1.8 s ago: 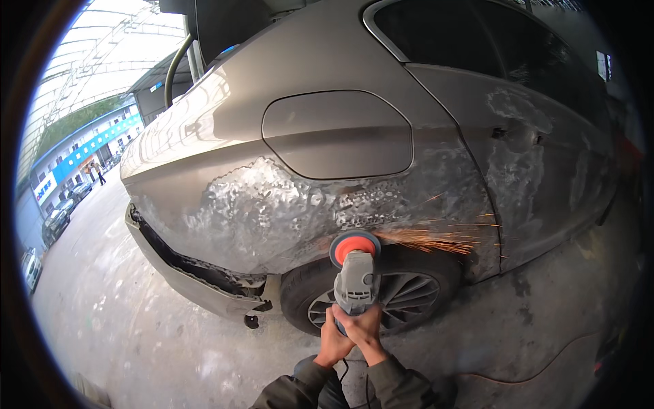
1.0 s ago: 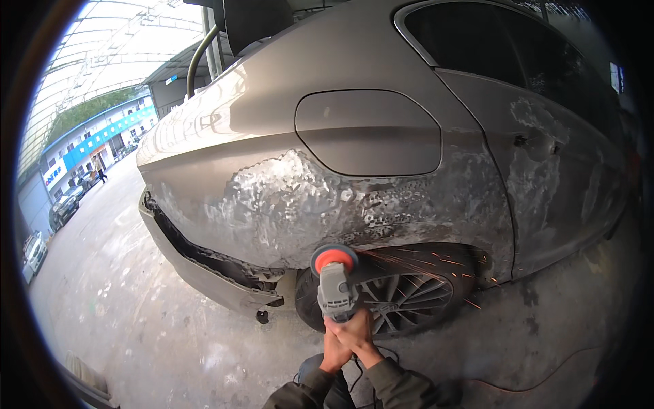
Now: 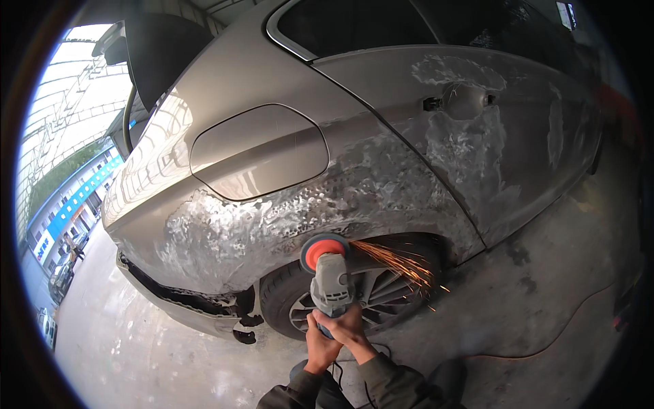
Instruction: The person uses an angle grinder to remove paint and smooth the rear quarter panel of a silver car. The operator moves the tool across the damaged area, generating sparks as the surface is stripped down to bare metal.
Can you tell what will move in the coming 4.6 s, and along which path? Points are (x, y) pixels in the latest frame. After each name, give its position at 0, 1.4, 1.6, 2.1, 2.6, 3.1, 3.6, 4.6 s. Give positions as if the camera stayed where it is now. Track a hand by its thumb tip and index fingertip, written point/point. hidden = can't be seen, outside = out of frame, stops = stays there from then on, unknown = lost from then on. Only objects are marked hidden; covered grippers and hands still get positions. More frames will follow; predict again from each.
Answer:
angle grinder with orange disc: (331, 280) (397, 267) (403, 270) (403, 265) (406, 267) (404, 265) (414, 265) (404, 264)
left hand: (351, 328)/(322, 312) (394, 321)/(370, 298) (397, 323)/(374, 300) (404, 322)/(379, 297) (403, 323)/(377, 300) (401, 321)/(375, 296) (405, 322)/(381, 297) (400, 323)/(374, 297)
right hand: (317, 307)/(326, 293) (376, 289)/(381, 283) (382, 292)/(387, 284) (382, 289)/(391, 278) (384, 288)/(392, 281) (383, 286)/(388, 278) (389, 284)/(396, 278) (382, 284)/(389, 278)

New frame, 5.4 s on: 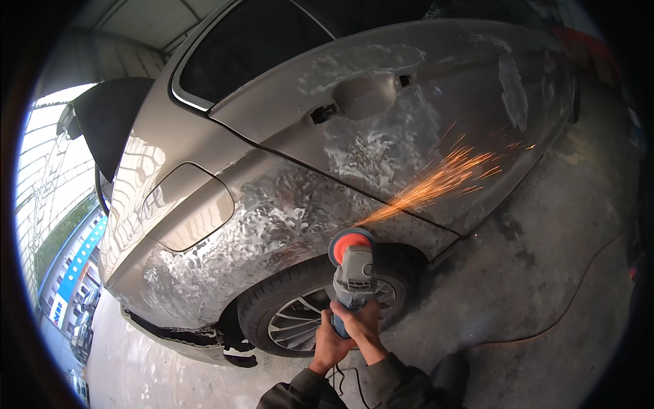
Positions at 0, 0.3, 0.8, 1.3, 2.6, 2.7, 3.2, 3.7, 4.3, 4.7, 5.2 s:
angle grinder with orange disc: (355, 276) (355, 276) (362, 279) (363, 277) (270, 307) (261, 312) (285, 292) (286, 296) (274, 294) (285, 288) (303, 282)
left hand: (365, 334)/(336, 312) (365, 335)/(336, 313) (366, 338)/(338, 314) (367, 336)/(339, 313) (304, 345)/(276, 330) (304, 350)/(284, 334) (322, 344)/(293, 327) (326, 349)/(296, 329) (325, 344)/(297, 321) (331, 341)/(302, 322) (345, 341)/(314, 321)
right hand: (333, 303)/(344, 292) (334, 303)/(345, 293) (338, 303)/(347, 294) (339, 301)/(347, 295) (261, 337)/(270, 318) (257, 342)/(267, 321) (273, 325)/(282, 309) (271, 328)/(283, 314) (264, 328)/(281, 309) (274, 322)/(289, 299) (287, 317)/(301, 301)

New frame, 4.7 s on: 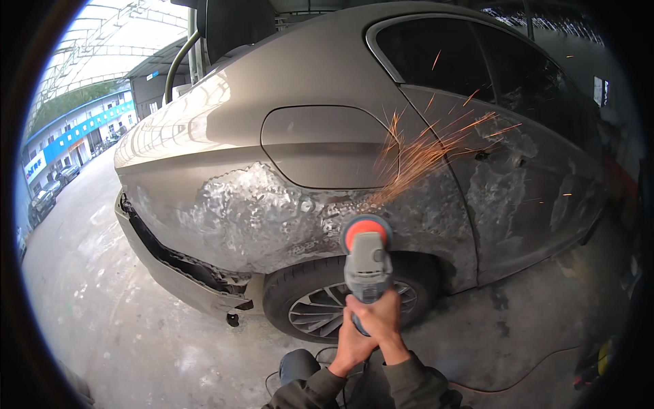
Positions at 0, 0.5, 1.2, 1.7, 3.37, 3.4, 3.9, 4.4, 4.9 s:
angle grinder with orange disc: (368, 268) (390, 269) (374, 272) (413, 277) (432, 271) (434, 271) (424, 269) (428, 276) (426, 260)
left hand: (389, 328)/(359, 304) (402, 331)/(373, 307) (388, 333)/(359, 310) (406, 338)/(383, 313) (417, 330)/(395, 308) (418, 330)/(396, 308) (419, 329)/(389, 306) (420, 333)/(394, 310) (424, 321)/(398, 298)
right hand: (350, 295)/(368, 279) (370, 295)/(381, 284) (351, 299)/(371, 280) (386, 298)/(393, 293) (405, 295)/(415, 276) (408, 294)/(418, 276) (401, 294)/(407, 281) (410, 294)/(415, 285) (411, 282)/(413, 276)

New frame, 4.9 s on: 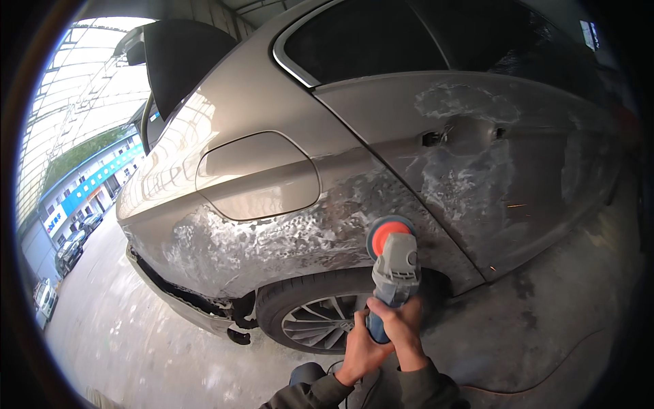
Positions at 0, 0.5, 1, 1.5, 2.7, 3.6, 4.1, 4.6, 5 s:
angle grinder with orange disc: (394, 272) (387, 257) (430, 287) (473, 307) (462, 332) (430, 321) (395, 291) (400, 276) (397, 274)
left hand: (399, 339)/(369, 315) (405, 328)/(372, 302) (420, 348)/(395, 319) (446, 360)/(425, 333) (433, 383)/(421, 351) (423, 375)/(397, 350) (401, 349)/(371, 326) (411, 341)/(377, 317) (412, 338)/(379, 316)
right hand: (371, 300)/(378, 293) (369, 289)/(380, 276) (407, 309)/(415, 301) (441, 325)/(449, 318) (415, 344)/(430, 329) (406, 346)/(413, 336) (379, 318)/(388, 304) (383, 302)/(393, 287) (381, 303)/(390, 288)

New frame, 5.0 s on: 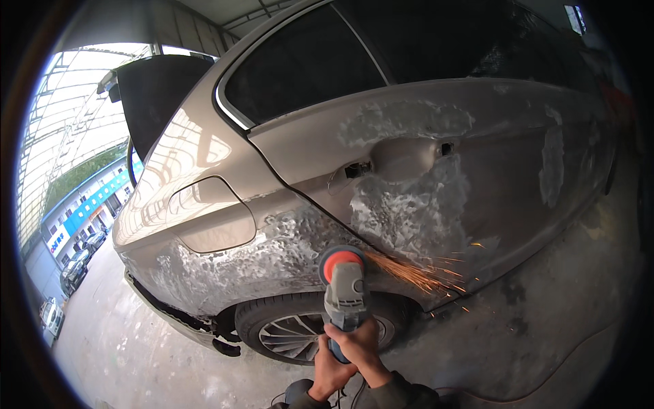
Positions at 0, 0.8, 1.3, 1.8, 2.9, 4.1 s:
angle grinder with orange disc: (346, 297) (331, 282) (316, 266) (310, 264) (335, 276) (379, 273)
left hand: (364, 357)/(333, 334) (355, 348)/(320, 327) (345, 337)/(308, 313) (348, 334)/(312, 314) (365, 343)/(329, 320) (411, 338)/(377, 318)
right hand: (327, 324)/(340, 310) (312, 310)/(323, 309) (296, 299)/(311, 282) (295, 302)/(313, 280) (320, 312)/(333, 293) (362, 307)/(381, 285)

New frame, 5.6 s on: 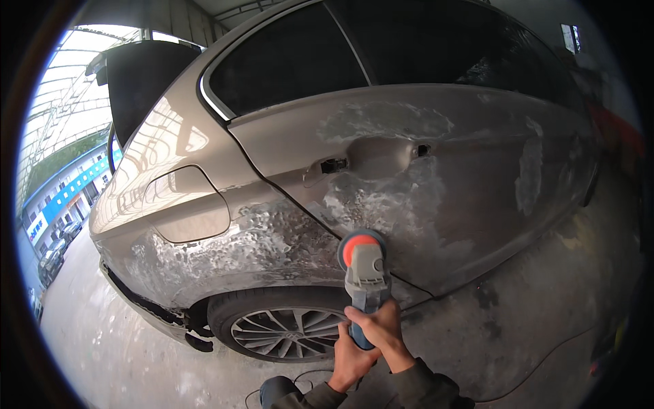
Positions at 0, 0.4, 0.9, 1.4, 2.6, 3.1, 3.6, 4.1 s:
angle grinder with orange disc: (367, 278) (374, 294) (344, 299) (320, 281) (310, 276) (305, 275) (288, 256) (279, 248)
left hand: (384, 341)/(352, 322) (380, 353)/(352, 330) (360, 359)/(325, 338) (338, 348)/(303, 329) (323, 348)/(288, 322) (321, 347)/(287, 321) (310, 336)/(275, 310) (300, 330)/(263, 303)
right hand: (346, 308)/(358, 293) (352, 320)/(365, 304) (324, 325)/(331, 313) (299, 311)/(308, 300) (285, 305)/(296, 292) (282, 307)/(292, 295) (266, 289)/(280, 274) (250, 277)/(266, 270)

